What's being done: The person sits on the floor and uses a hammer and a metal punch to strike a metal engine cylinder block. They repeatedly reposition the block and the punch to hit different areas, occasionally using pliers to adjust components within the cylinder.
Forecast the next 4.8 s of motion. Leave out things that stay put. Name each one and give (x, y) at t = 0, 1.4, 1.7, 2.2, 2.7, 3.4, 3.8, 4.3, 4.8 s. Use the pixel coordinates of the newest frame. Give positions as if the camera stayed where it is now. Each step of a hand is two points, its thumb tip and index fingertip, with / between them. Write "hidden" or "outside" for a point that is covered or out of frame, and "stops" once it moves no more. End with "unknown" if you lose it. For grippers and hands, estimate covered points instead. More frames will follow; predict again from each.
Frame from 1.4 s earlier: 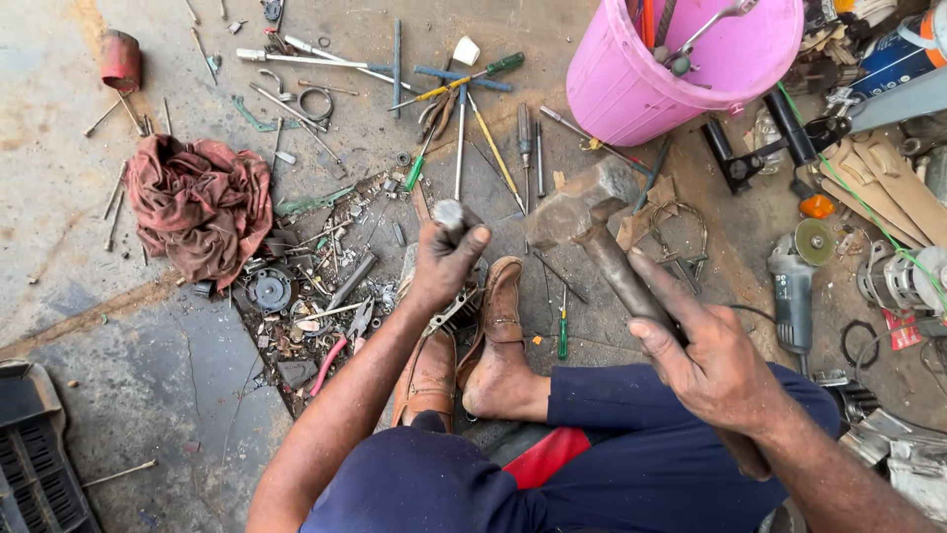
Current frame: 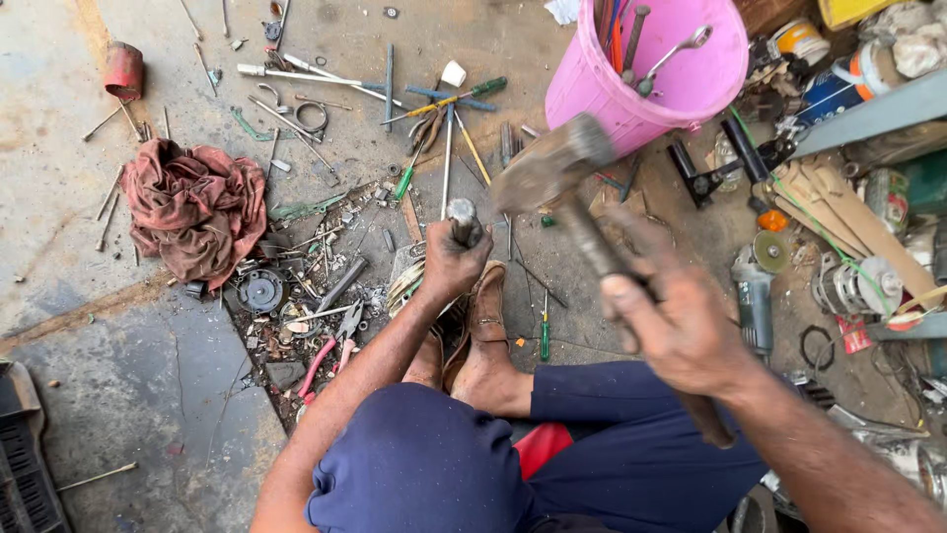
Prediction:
metal-handled sledge hammer: (595, 249) (577, 249) (603, 244) (590, 260) (562, 275) (596, 316) (582, 362) (553, 341) (541, 340)
steel punch: (463, 225) (451, 226) (440, 215) (455, 223) (476, 262) (481, 227) (346, 246) (304, 393) (342, 395)
finned engine cylinder block with green gasket: (419, 289) (419, 289) (419, 289) (419, 289) (419, 289) (419, 289) (354, 302) (330, 309) (330, 309)
left hand: (490, 227)/(472, 246) (491, 226)/(481, 238) (485, 224)/(468, 237) (492, 233)/(476, 249) (512, 262)/(507, 259) (520, 254)/(515, 248) (412, 241)/(397, 247) (325, 426)/(307, 420) (336, 347)/(271, 340)
right hand: (610, 285)/(611, 210) (603, 278)/(589, 209) (625, 285)/(623, 213) (615, 299)/(605, 236) (578, 325)/(572, 249) (615, 377)/(625, 351) (605, 390)/(600, 411) (543, 341)/(548, 355) (531, 347)/(535, 356)

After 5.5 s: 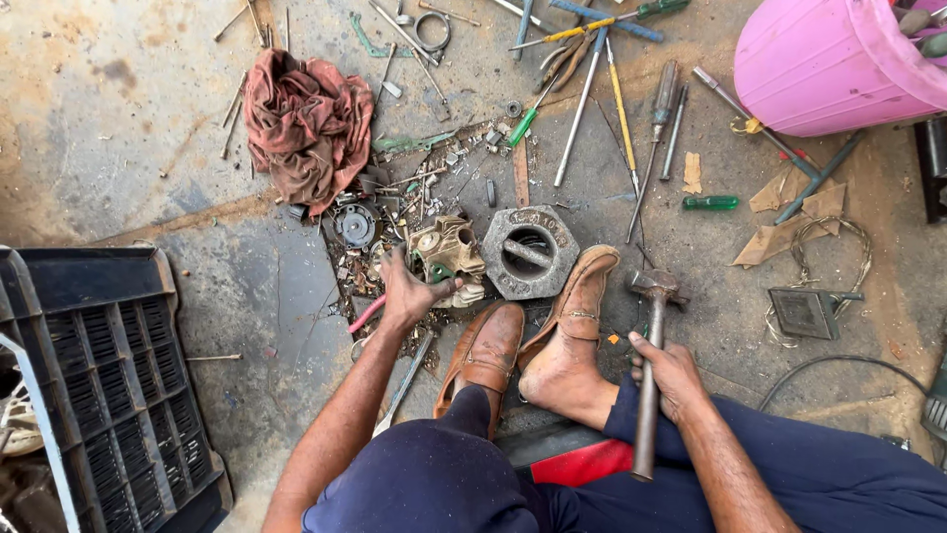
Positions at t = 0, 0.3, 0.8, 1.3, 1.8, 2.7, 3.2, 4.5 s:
finned engine cylinder block with green gasket: (445, 259) (445, 261) (508, 271) (529, 272) (550, 261) (538, 261) (542, 264) (544, 255)
left hand: (462, 286)/(399, 242) (467, 287)/(411, 241) (512, 323)/(502, 246) (536, 326)/(541, 264) (546, 306)/(531, 229) (516, 319)/(494, 239) (527, 312)/(501, 239) (519, 306)/(500, 232)
right hand: (631, 338)/(634, 349) (633, 342)/(645, 344) (583, 322)/(596, 290) (564, 327)/(581, 285) (574, 282)/(587, 252) (587, 280)/(589, 249) (593, 281)/(596, 243) (597, 281)/(598, 247)

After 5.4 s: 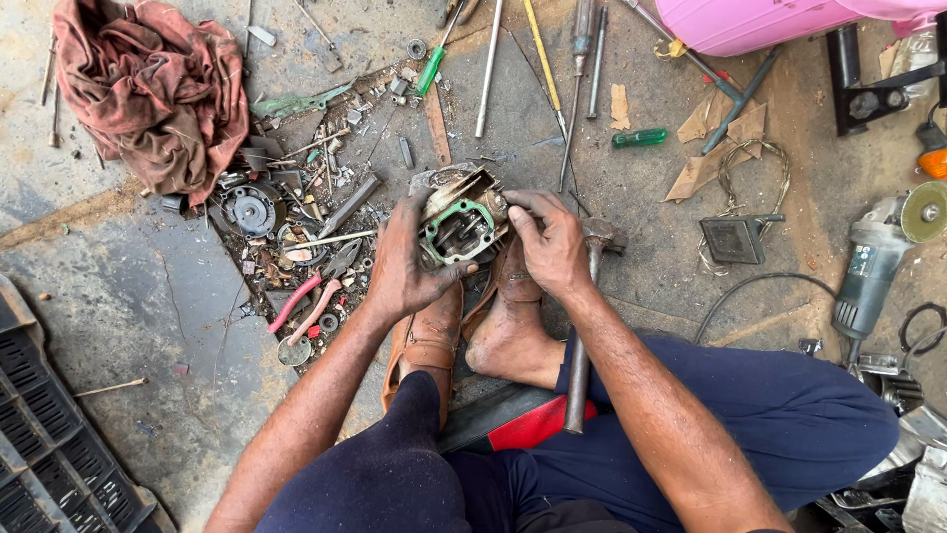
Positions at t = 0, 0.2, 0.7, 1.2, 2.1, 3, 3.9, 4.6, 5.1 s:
finned engine cylinder block with green gasket: (463, 221) (468, 222) (476, 237) (479, 241) (496, 230) (472, 223) stops
left hand: (473, 271)/(428, 190) (477, 273)/(433, 193) (491, 289)/(463, 226) (491, 298)/(463, 244) (507, 280)/(489, 191) (472, 262)/(447, 176) (469, 265)/(431, 192) stops
right hand: (516, 211)/(509, 197) (515, 216)/(511, 204) (521, 237)/(525, 225) (524, 247)/(529, 236) (539, 216)/(538, 214) (516, 221)/(519, 210) (580, 277)/(583, 267) stops

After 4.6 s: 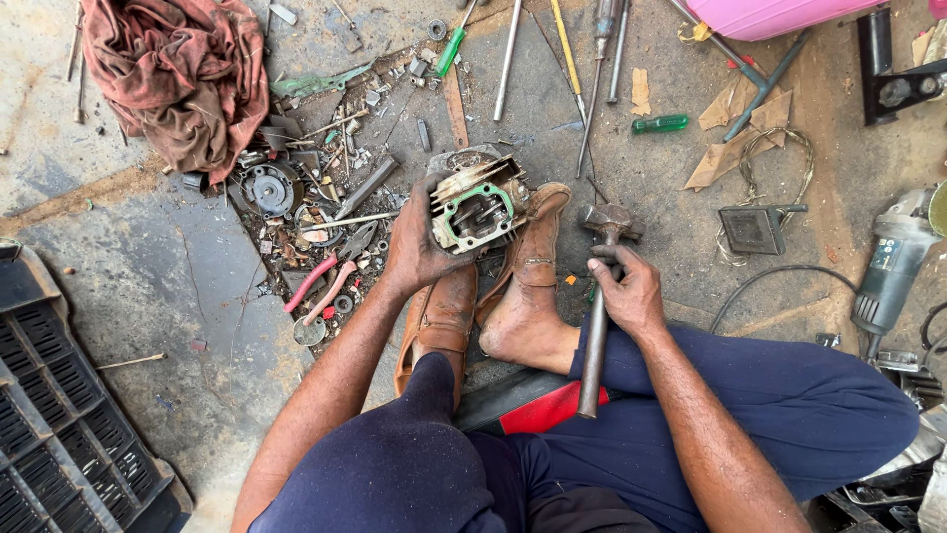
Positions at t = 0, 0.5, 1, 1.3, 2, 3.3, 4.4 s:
metal-handled sledge hammer: (604, 278) (604, 279) (603, 281) (604, 280) (604, 281) (603, 275) (635, 272)
steel punch: hidden hidden hidden hidden hidden (334, 320) outside
finned engine cylinder block with green gasket: (478, 207) (478, 206) (477, 207) (478, 207) (478, 208) (504, 188) (504, 188)
left hand: (479, 247)/(443, 174) (480, 248)/(445, 172) (480, 248)/(444, 173) (480, 249)/(445, 173) (481, 249)/(444, 174) (377, 323)/(358, 325) outside/(190, 455)
right hand: (592, 263)/(598, 251) (591, 264)/(597, 251) (591, 264)/(596, 251) (590, 265)/(596, 251) (590, 265)/(596, 251) (585, 258)/(591, 244) (602, 224)/(594, 234)

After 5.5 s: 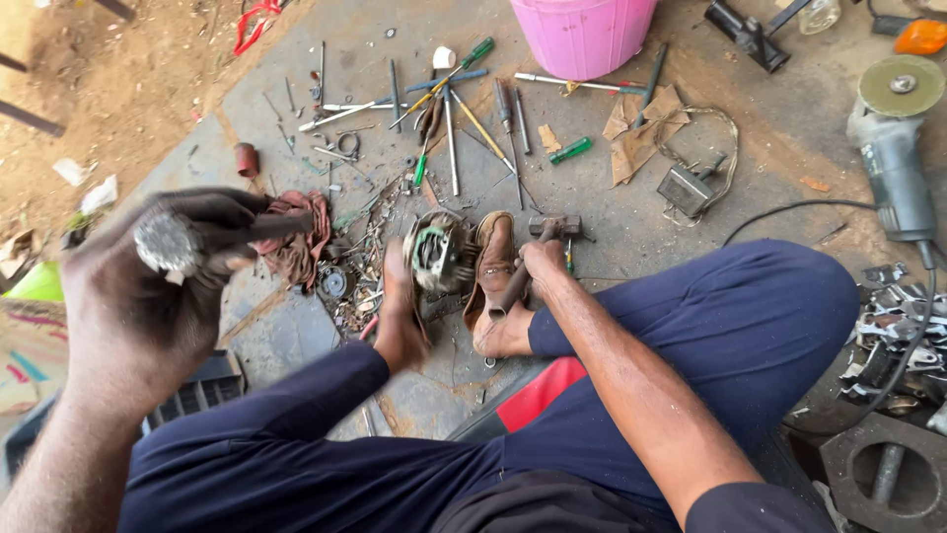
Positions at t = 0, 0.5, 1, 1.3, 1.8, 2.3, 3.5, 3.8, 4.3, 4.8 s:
metal-handled sledge hammer: (533, 259) (554, 268) (559, 274) (560, 278) (560, 278) (560, 277) outside (417, 161) (476, 199) (467, 211)
steel punch: (215, 237) (368, 171) (430, 173) (441, 184) (404, 176) (399, 175) (404, 171) (394, 167) (348, 186) (346, 186)
left hand: (253, 237)/(236, 224) (377, 176)/(388, 172) (442, 169)/(437, 175) (461, 174)/(457, 180) (424, 150)/(427, 177) (412, 149)/(419, 178) (414, 166)/(410, 165) (411, 158)/(403, 156) (372, 165)/(365, 190) (370, 166)/(364, 195)
right hand: (523, 246)/(523, 249) (541, 265)/(541, 270) (542, 280)/(540, 285) (542, 286)/(541, 292) (544, 289)/(545, 290) (544, 287)/(545, 287) (468, 95)/(467, 43) (413, 187)/(416, 145) (461, 201)/(481, 219) (454, 214)/(477, 228)

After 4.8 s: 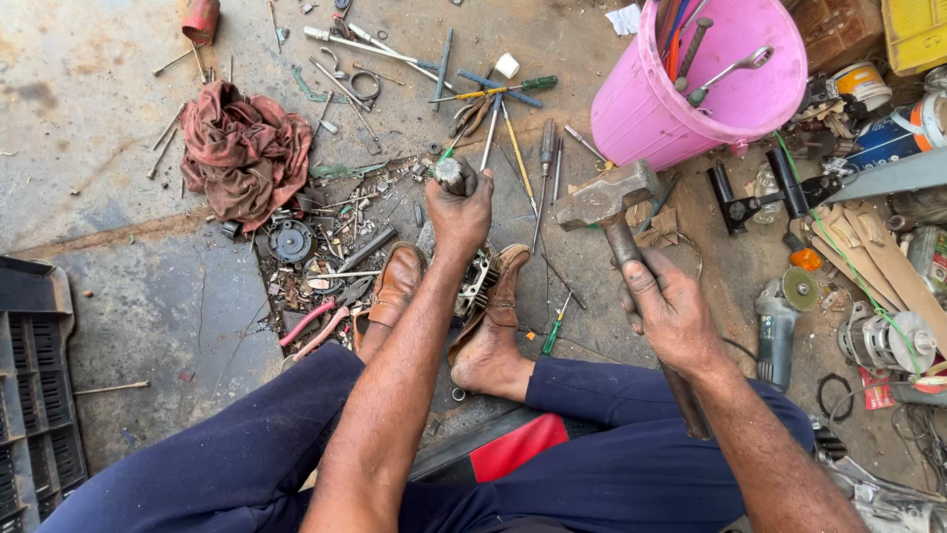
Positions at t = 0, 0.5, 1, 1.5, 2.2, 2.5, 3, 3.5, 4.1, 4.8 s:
metal-handled sledge hammer: (629, 264) (620, 265) (617, 268) (606, 229) (603, 275) (627, 222) (607, 262) (602, 263) (659, 262) (776, 191)
steel punch: (453, 178) (454, 182) (446, 179) (475, 183) (498, 271) (449, 163) (447, 175) (465, 188) (558, 230) (547, 213)
left hand: (488, 171)/(471, 195) (486, 173)/(470, 195) (483, 172)/(467, 195) (507, 175)/(493, 199) (490, 184)/(480, 190) (487, 152)/(471, 171) (485, 163)/(467, 188) (496, 175)/(484, 197) (565, 225)/(553, 218) (555, 215)/(541, 198)
right hand: (628, 264)/(617, 278) (620, 269)/(611, 283) (617, 274)/(609, 284) (603, 237)/(605, 232) (596, 266)/(604, 232) (637, 234)/(650, 252) (615, 266)/(617, 293) (607, 270)/(607, 293) (659, 278)/(662, 244) (679, 253)/(678, 210)

